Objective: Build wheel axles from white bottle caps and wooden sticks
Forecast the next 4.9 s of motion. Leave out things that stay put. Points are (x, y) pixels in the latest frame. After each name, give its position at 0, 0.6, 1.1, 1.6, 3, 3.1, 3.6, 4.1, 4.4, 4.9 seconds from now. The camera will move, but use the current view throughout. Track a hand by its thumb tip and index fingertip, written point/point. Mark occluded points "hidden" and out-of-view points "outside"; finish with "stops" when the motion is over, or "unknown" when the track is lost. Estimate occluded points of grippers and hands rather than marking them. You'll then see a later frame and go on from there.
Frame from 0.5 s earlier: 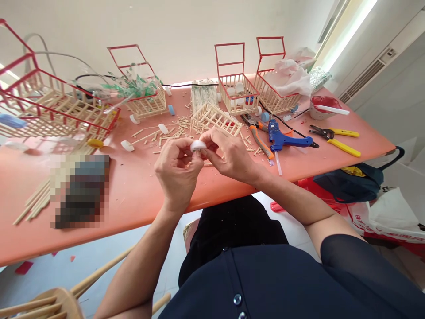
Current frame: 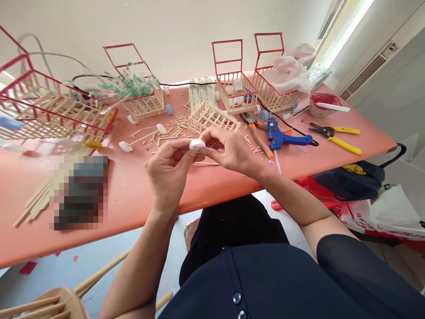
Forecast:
left hand: (201, 147)/(194, 143) (203, 150)/(195, 147) (199, 154)/(195, 152) (202, 150)/(197, 150) (206, 149)/(197, 151) (206, 148)/(196, 150) (203, 149)/(192, 141) (202, 147)/(191, 141) (204, 149)/(188, 136) (194, 145)/(189, 136)
right hand: (191, 152)/(201, 148) (197, 154)/(202, 150) (201, 154)/(202, 153) (195, 154)/(201, 150) (202, 154)/(203, 153) (199, 153)/(202, 152) (192, 150)/(197, 145) (192, 147)/(195, 142) (192, 146)/(200, 142) (200, 144)/(191, 147)

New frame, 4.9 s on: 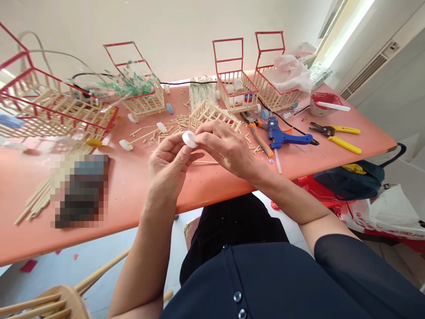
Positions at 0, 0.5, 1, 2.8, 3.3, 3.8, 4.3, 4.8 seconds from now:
white bottle cap with green logo: (190, 139) (190, 141) (192, 143) (198, 141) (198, 141) (192, 142) (199, 148) (200, 151)
left hand: (194, 144)/(190, 134) (187, 140)/(192, 141) (188, 141)/(196, 145) (191, 145)/(194, 140) (202, 148)/(197, 133) (199, 146)/(191, 134) (201, 152)/(205, 140) (201, 154)/(206, 144)
right hand: (200, 143)/(191, 146) (199, 144)/(189, 140) (202, 144)/(187, 144) (195, 142)/(193, 141) (196, 146)/(194, 136) (193, 144)/(190, 139) (199, 148)/(203, 153) (203, 149)/(205, 153)

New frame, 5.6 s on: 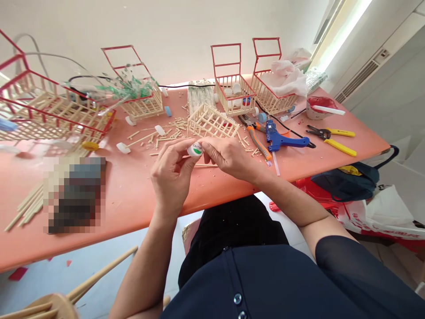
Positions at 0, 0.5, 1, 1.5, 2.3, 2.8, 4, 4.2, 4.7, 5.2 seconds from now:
white bottle cap with green logo: (195, 149) (198, 153) (202, 159) (203, 158) (202, 159) (201, 157) (192, 155) (193, 156) (195, 154) (194, 153)
left hand: (199, 152)/(199, 143) (200, 155)/(203, 145) (202, 157)/(208, 151) (204, 157)/(205, 151) (203, 158)/(209, 152) (203, 155)/(204, 150) (200, 156)/(195, 150) (201, 161)/(194, 151) (206, 164)/(206, 156) (204, 159)/(196, 151)
right hand: (197, 146)/(200, 157) (199, 153)/(204, 153) (196, 154)/(202, 154) (201, 153)/(202, 157) (197, 153)/(199, 154) (200, 151)/(198, 154) (197, 155)/(199, 162) (198, 152)/(203, 159) (196, 154)/(202, 156) (203, 152)/(205, 159)

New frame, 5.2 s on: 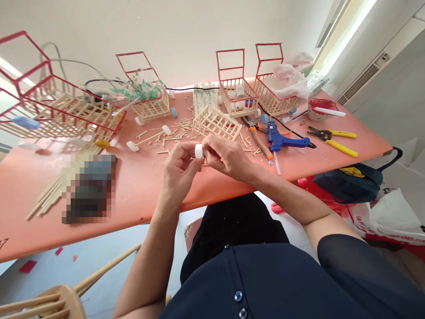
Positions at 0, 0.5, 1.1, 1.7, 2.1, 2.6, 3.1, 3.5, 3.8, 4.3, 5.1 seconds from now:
white bottle cap with green logo: (199, 151) (202, 150) (204, 151) (204, 152) (202, 151) (197, 150) (197, 151) (196, 162) (185, 155) (181, 146) (194, 144)
blue hot glue gun: (280, 140) (280, 140) (280, 140) (280, 140) (280, 140) (280, 140) (280, 140) (280, 140) (280, 140) (280, 140) (294, 124)
left hand: (208, 156)/(201, 150) (212, 162)/(198, 141) (212, 162)/(203, 153) (209, 159)/(201, 147) (211, 157)/(203, 145) (201, 152)/(198, 142) (208, 154)/(198, 145) (203, 160)/(198, 151) (183, 157)/(185, 145) (182, 144)/(182, 137) (193, 143)/(196, 136)
right hand: (207, 150)/(209, 156) (209, 151)/(212, 151) (208, 150)/(211, 150) (208, 149)/(210, 149) (209, 153)/(210, 151) (206, 140)/(205, 146) (201, 149)/(201, 152) (225, 129)/(221, 133) (201, 162)/(222, 165) (267, 127)/(262, 119) (295, 129)/(295, 125)

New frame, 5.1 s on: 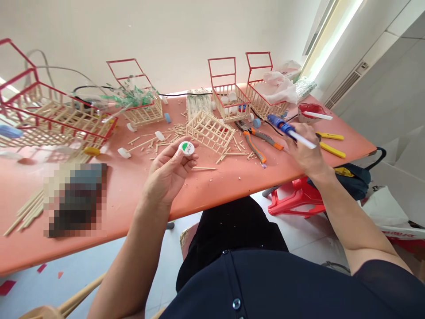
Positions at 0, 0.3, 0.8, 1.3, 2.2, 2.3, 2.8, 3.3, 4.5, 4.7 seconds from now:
white bottle cap with green logo: (187, 149) (185, 136) (190, 123) (190, 127) (194, 131) stops
blue hot glue gun: (284, 128) (299, 79) (240, 112) (236, 115) (245, 110) (239, 116) (236, 121) stops
left hand: (186, 149)/(188, 141) (183, 136)/(186, 125) (189, 124)/(191, 115) (190, 126)/(191, 118) (197, 131)/(196, 123) stops
right hand: (286, 132)/(285, 128) (296, 98)/(283, 107) (241, 129)/(238, 141) (237, 133)/(238, 143) (242, 129)/(240, 140) (240, 132)/(239, 142) (236, 137)/(237, 148) stops

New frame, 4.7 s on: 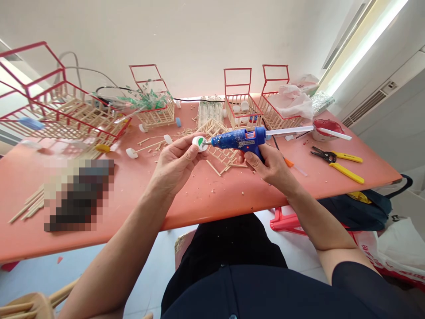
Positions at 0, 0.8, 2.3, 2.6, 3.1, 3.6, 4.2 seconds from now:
left hand: (202, 144)/(204, 135) (200, 142)/(202, 136) (200, 141)/(207, 142) (200, 141)/(208, 141) (200, 141)/(206, 141) (207, 147)/(203, 141) (212, 155)/(209, 144)

